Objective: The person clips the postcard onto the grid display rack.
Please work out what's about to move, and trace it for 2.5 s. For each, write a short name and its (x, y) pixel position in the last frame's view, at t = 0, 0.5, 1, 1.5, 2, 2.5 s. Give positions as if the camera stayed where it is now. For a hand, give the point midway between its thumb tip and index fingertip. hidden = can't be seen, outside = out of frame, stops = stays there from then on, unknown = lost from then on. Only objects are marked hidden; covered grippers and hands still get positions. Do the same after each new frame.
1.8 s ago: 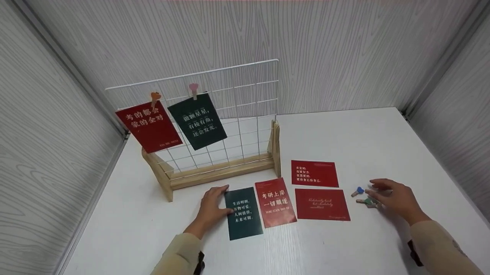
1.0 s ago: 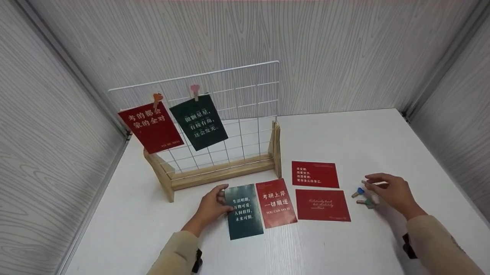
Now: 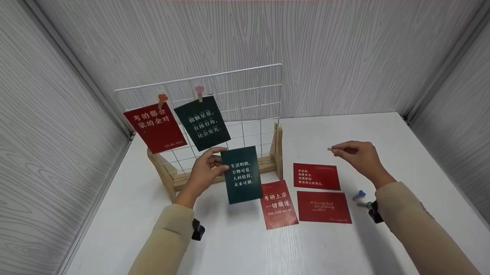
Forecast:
dark green postcard with four lines of text: (241, 175) (244, 157) (242, 140) (243, 130) (245, 120) (242, 117)
green heart clothespin: (332, 150) (312, 129) (295, 115) (277, 103) (257, 94) (248, 86)
left hand: (224, 154) (225, 138) (222, 121) (224, 110) (224, 100) (222, 95)
right hand: (329, 147) (310, 127) (290, 109) (276, 96) (257, 86) (246, 79)

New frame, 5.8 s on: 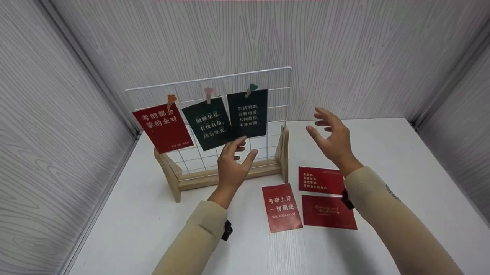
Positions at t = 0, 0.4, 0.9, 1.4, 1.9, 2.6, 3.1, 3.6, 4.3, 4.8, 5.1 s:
red "YOU CAN DO IT" postcard: (283, 208) (283, 208) (283, 208) (283, 208) (283, 208) (283, 207) (282, 208) (282, 205) (280, 188) (281, 171) (283, 163)
blue heart clothespin: hidden hidden (366, 201) (366, 201) (366, 201) (366, 200) (364, 200) (360, 185) (335, 164) (323, 143) (318, 132)
left hand: (248, 140) (256, 158) (263, 174) (266, 183) (268, 187) (267, 190) (268, 189) (268, 186) (264, 164) (264, 149) (265, 141)
right hand: (307, 115) (328, 132) (343, 148) (357, 167) (362, 182) (359, 195) (358, 196) (353, 182) (329, 157) (318, 138) (313, 127)

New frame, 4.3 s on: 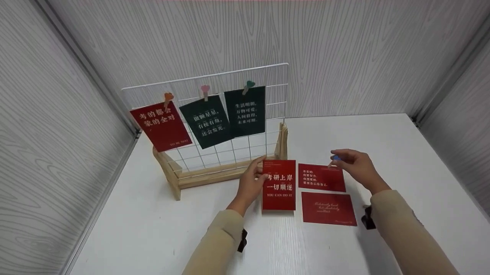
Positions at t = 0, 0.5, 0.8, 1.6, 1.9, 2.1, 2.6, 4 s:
red "YOU CAN DO IT" postcard: (279, 185) (279, 168) (281, 160) (284, 128) (286, 123) (287, 119) (286, 112) (282, 108)
blue heart clothespin: (335, 160) (321, 140) (317, 129) (303, 93) (302, 84) (300, 80) (296, 78) (294, 77)
left hand: (263, 161) (263, 146) (264, 138) (266, 108) (267, 103) (268, 99) (267, 93) (265, 92)
right hand: (328, 154) (316, 135) (311, 124) (302, 89) (301, 79) (299, 75) (296, 71) (293, 71)

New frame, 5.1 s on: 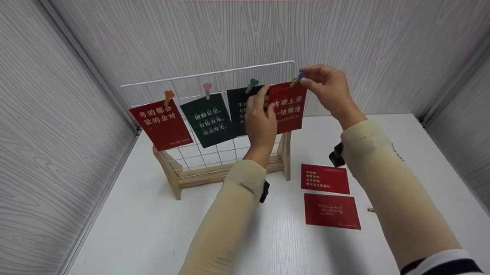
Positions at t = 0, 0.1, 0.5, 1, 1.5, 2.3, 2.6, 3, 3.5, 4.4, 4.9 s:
red postcard with English script: (332, 211) (332, 211) (332, 211) (332, 211) (332, 211) (332, 211) (332, 211) (331, 212) (330, 212) (327, 211) (304, 207)
green heart clothespin: (371, 210) (371, 210) (371, 210) (371, 210) (371, 210) (371, 210) (371, 210) (371, 210) (376, 211) (370, 193) (348, 188)
left hand: (268, 91) (267, 91) (267, 101) (284, 131) (301, 166) (306, 191) (305, 194) (305, 196) (304, 198) (303, 198) (282, 191)
right hand: (297, 72) (299, 72) (314, 78) (330, 111) (345, 143) (364, 176) (367, 186) (368, 200) (366, 205) (361, 188) (339, 182)

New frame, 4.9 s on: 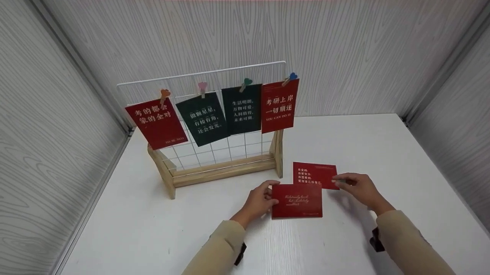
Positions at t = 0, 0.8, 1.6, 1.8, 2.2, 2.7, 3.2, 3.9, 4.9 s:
red postcard with English script: (297, 201) (252, 187) (222, 175) (216, 173) (207, 169) (202, 165) (198, 164) stops
green heart clothespin: (338, 181) (299, 178) (261, 168) (252, 164) (238, 156) (225, 148) (219, 145) (215, 146) (215, 146)
left hand: (276, 188) (231, 176) (200, 167) (195, 165) (185, 162) (180, 157) (177, 157) (178, 155) (178, 152)
right hand: (330, 178) (294, 171) (259, 164) (251, 159) (237, 151) (225, 144) (219, 140) (215, 140) (214, 142)

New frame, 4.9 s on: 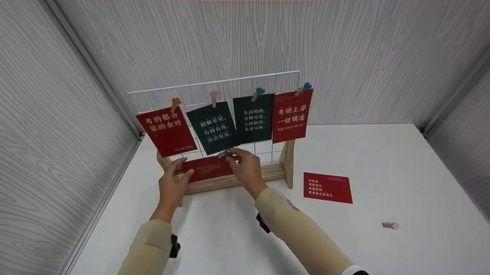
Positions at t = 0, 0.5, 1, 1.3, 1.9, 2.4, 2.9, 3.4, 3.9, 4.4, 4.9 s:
red postcard with small Chinese text: (328, 187) (328, 187) (328, 187) (328, 187) (328, 187) (328, 187) (328, 187) (328, 187) (329, 187) (321, 196) (313, 211)
left hand: (187, 160) (183, 163) (198, 171) (214, 176) (260, 184) (286, 192) (307, 195) (313, 195) (314, 196) (302, 203) (291, 211)
right hand: (224, 150) (231, 151) (244, 159) (255, 165) (280, 177) (308, 184) (338, 186) (364, 192) (382, 205) (383, 212) (383, 215)

